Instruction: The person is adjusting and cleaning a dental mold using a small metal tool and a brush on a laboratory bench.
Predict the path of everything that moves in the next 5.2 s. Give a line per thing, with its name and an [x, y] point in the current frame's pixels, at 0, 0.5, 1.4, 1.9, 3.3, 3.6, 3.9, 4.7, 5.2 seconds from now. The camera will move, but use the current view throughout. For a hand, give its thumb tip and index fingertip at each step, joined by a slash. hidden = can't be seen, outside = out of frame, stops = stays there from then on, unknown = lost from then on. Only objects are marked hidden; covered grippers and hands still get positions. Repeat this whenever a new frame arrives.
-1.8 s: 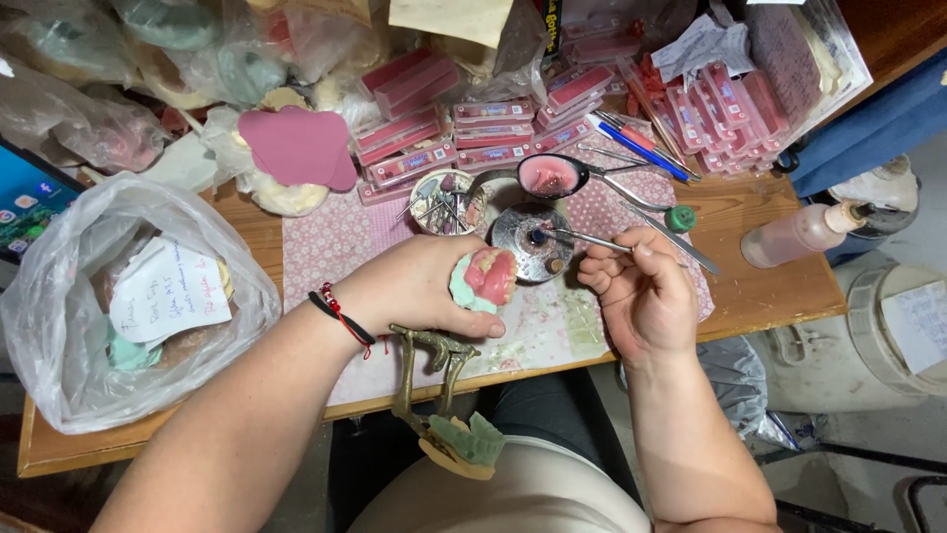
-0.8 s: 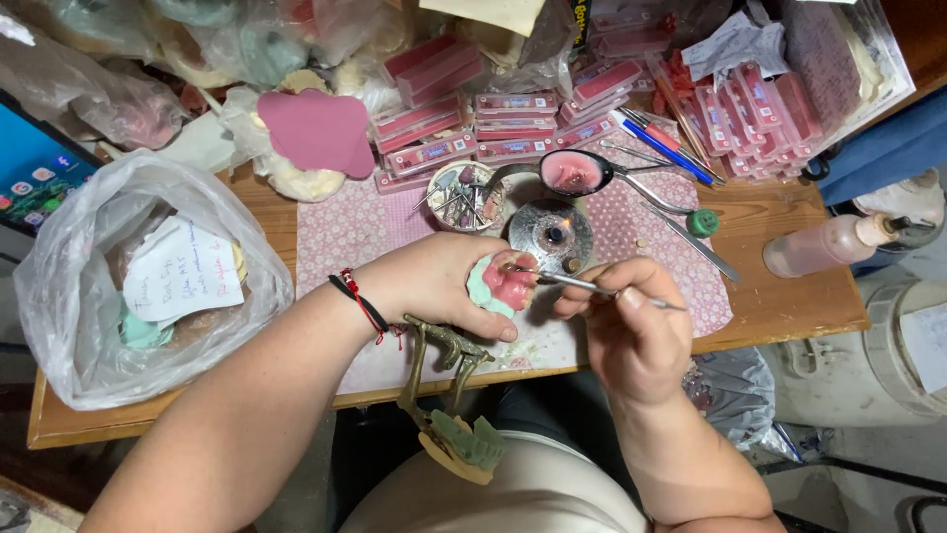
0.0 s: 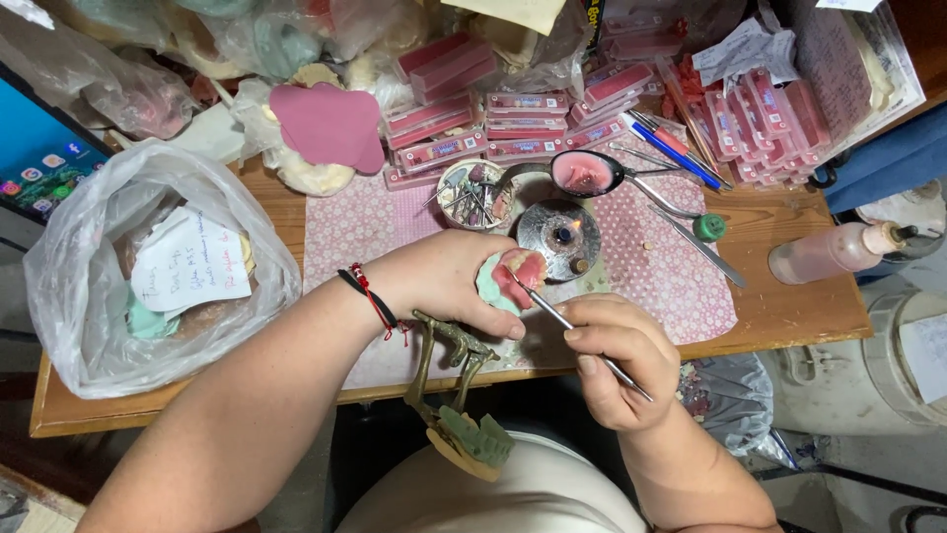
thin metal wax spatula: [579, 335] [571, 332] [574, 339] [602, 305] [635, 273] [641, 280] stops
right hand: [583, 357]/[568, 340] [576, 361]/[560, 341] [585, 368]/[565, 349] [622, 339]/[606, 320] [674, 269]/[666, 266] [672, 241]/[665, 236] [652, 248]/[645, 241] [657, 249]/[648, 242] [659, 249]/[669, 225]

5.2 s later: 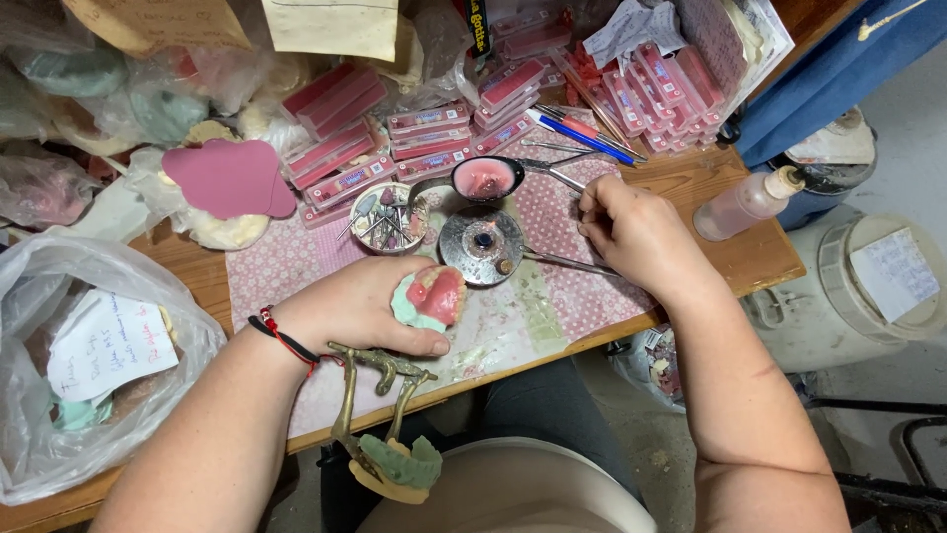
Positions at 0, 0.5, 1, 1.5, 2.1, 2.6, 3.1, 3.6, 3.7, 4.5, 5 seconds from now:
brass articulator with dental casts and pink wax denture: [429, 298] [430, 299] [429, 299] [429, 300] [428, 298] [427, 309] [430, 343] [420, 347] [412, 351] stops
tiny artificial tooth: hidden hidden hidden hidden hidden [592, 218] [484, 305] [417, 335] [406, 346] [398, 346] hidden
left hand: [449, 352]/[448, 292] [447, 353]/[448, 292] [444, 354]/[444, 293] [439, 351]/[438, 304] [445, 354]/[442, 297] [438, 368]/[443, 308] [422, 405]/[449, 337] [422, 406]/[432, 351] [424, 408]/[434, 351] [424, 406]/[415, 341] [429, 403]/[418, 338]
right hand: [585, 232]/[589, 208] [584, 230]/[585, 210] [573, 172]/[576, 149] [534, 142]/[555, 124] [577, 230]/[575, 223] [595, 223]/[593, 208] [491, 321]/[494, 298] [420, 337]/[424, 315] [414, 349]/[417, 327] [410, 349]/[411, 334] [411, 346]/[412, 333]

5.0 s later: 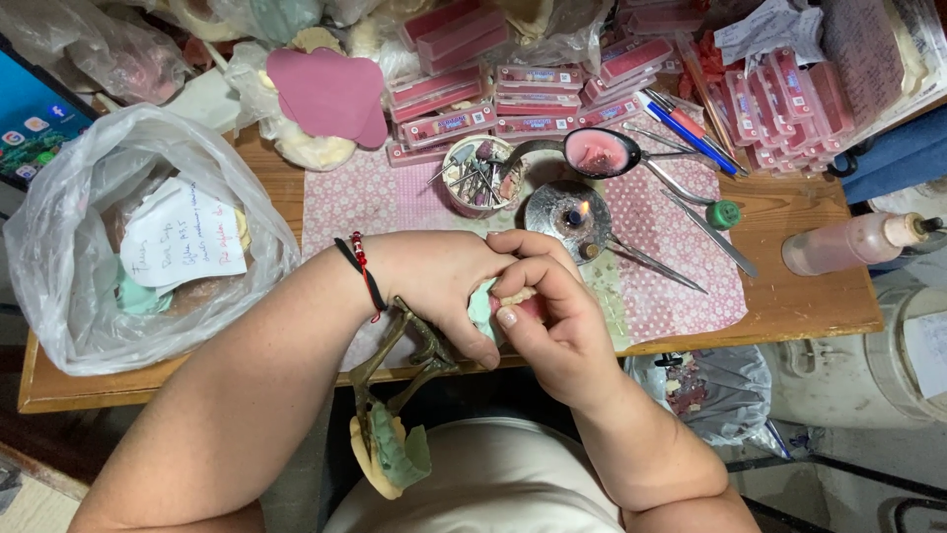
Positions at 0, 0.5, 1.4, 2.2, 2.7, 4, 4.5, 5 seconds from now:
brass articulator with dental casts and pink wax denture: [496, 308] [496, 308] [511, 308] [493, 262] [525, 276] [549, 346] [558, 335] [552, 334]
left hand: [506, 369]/[502, 301] [510, 372]/[499, 303] [504, 370]/[503, 311] [511, 331]/[556, 223] [534, 324]/[560, 232] [485, 291]/[576, 227] [518, 364]/[517, 352] [512, 354]/[521, 346]
right hand: [502, 307]/[503, 295] [501, 307]/[504, 295] [507, 322]/[508, 277] [538, 361]/[611, 256] [481, 426]/[600, 280] [526, 413]/[560, 281] [531, 401]/[570, 268] [509, 392]/[559, 263]

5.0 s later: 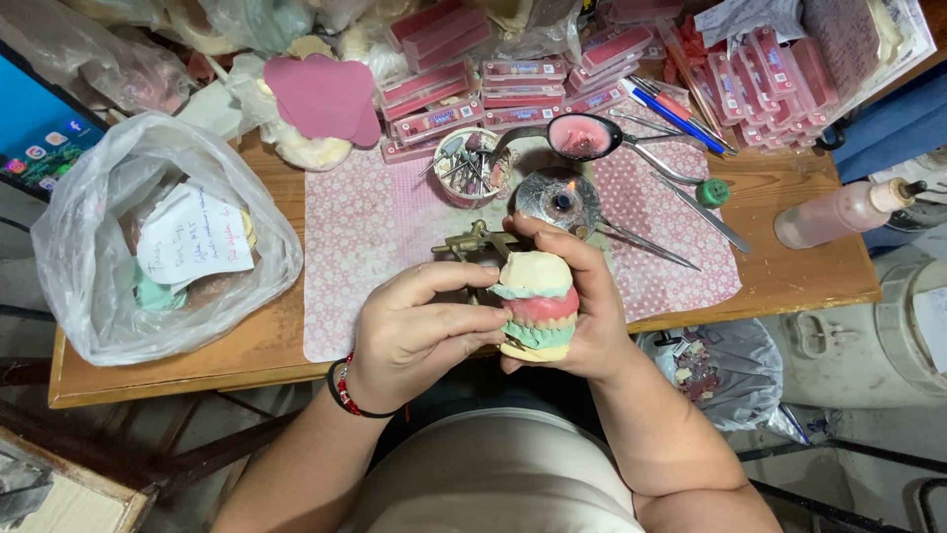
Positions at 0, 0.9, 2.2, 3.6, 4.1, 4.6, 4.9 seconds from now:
brass articulator with dental casts and pink wax denture: [536, 306] [534, 306] [536, 308] [501, 265] [471, 286] [453, 271] [458, 245]
thin metal wax spatula: [647, 244] [647, 244] [647, 244] [647, 244] [647, 244] [642, 242] [668, 223]
left hand: [497, 326]/[505, 319] [494, 327]/[502, 320] [504, 341]/[494, 295] [494, 341]/[454, 267] [493, 308]/[449, 240] [489, 305]/[427, 219] [491, 285]/[428, 188]
right hand: [499, 366]/[540, 240] [495, 365]/[537, 241] [498, 366]/[543, 242] [488, 319]/[529, 222] [496, 390]/[505, 254] [645, 249]/[657, 249] [678, 239]/[654, 228]

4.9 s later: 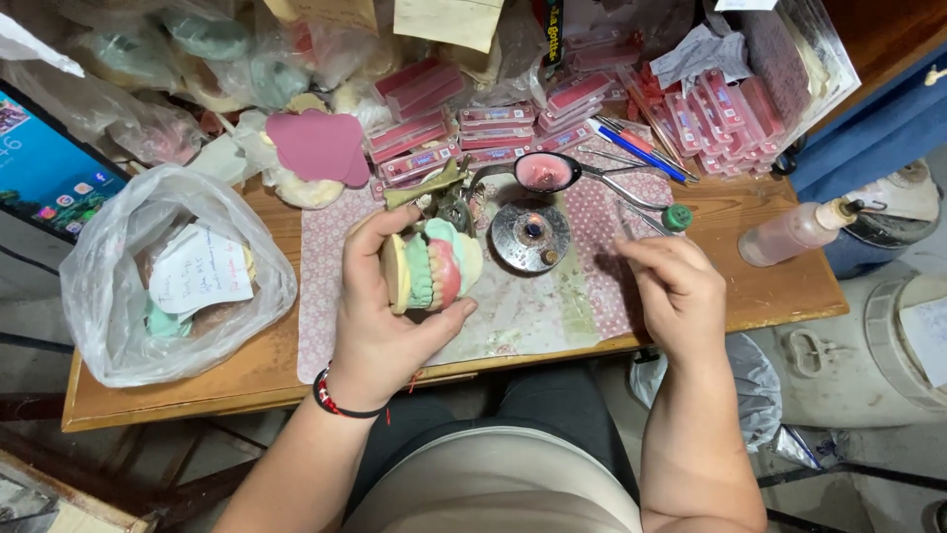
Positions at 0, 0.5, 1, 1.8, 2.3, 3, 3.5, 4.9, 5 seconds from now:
brass articulator with dental casts and pink wax denture: [434, 266] [436, 279] [441, 281] [443, 286] stops
thin metal wax spatula: [633, 244] [600, 241] [602, 236] [613, 203] [614, 200] [600, 224] [601, 224] [539, 274] [538, 274]
left hand: [465, 302]/[405, 218] [457, 303]/[412, 241] [459, 307]/[416, 245] stops
right hand: [640, 258]/[618, 249] [597, 237]/[591, 224] [632, 232]/[601, 229] [625, 201]/[612, 196] [640, 196]/[620, 196] [632, 218]/[610, 218] [634, 217]/[610, 218] [573, 268]/[549, 267] [571, 270]/[546, 268]

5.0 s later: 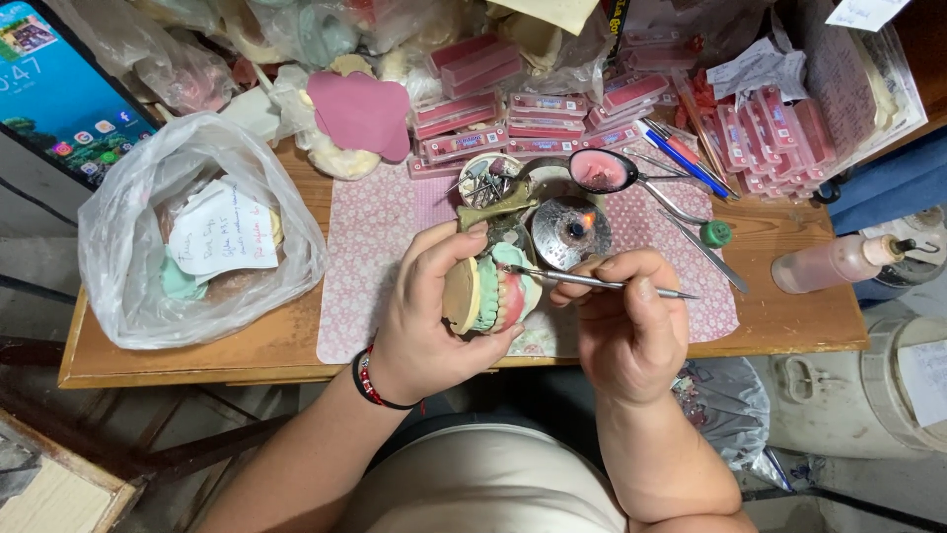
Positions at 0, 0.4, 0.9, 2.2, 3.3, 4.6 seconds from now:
thin metal wax spatula: [598, 281] [602, 293] [621, 323] [618, 342] [654, 252] [646, 282]
right hand: [636, 282]/[606, 276] [635, 300]/[606, 287] [645, 343]/[607, 319] [631, 368]/[590, 326] [678, 245]/[650, 247] [675, 285]/[648, 276]

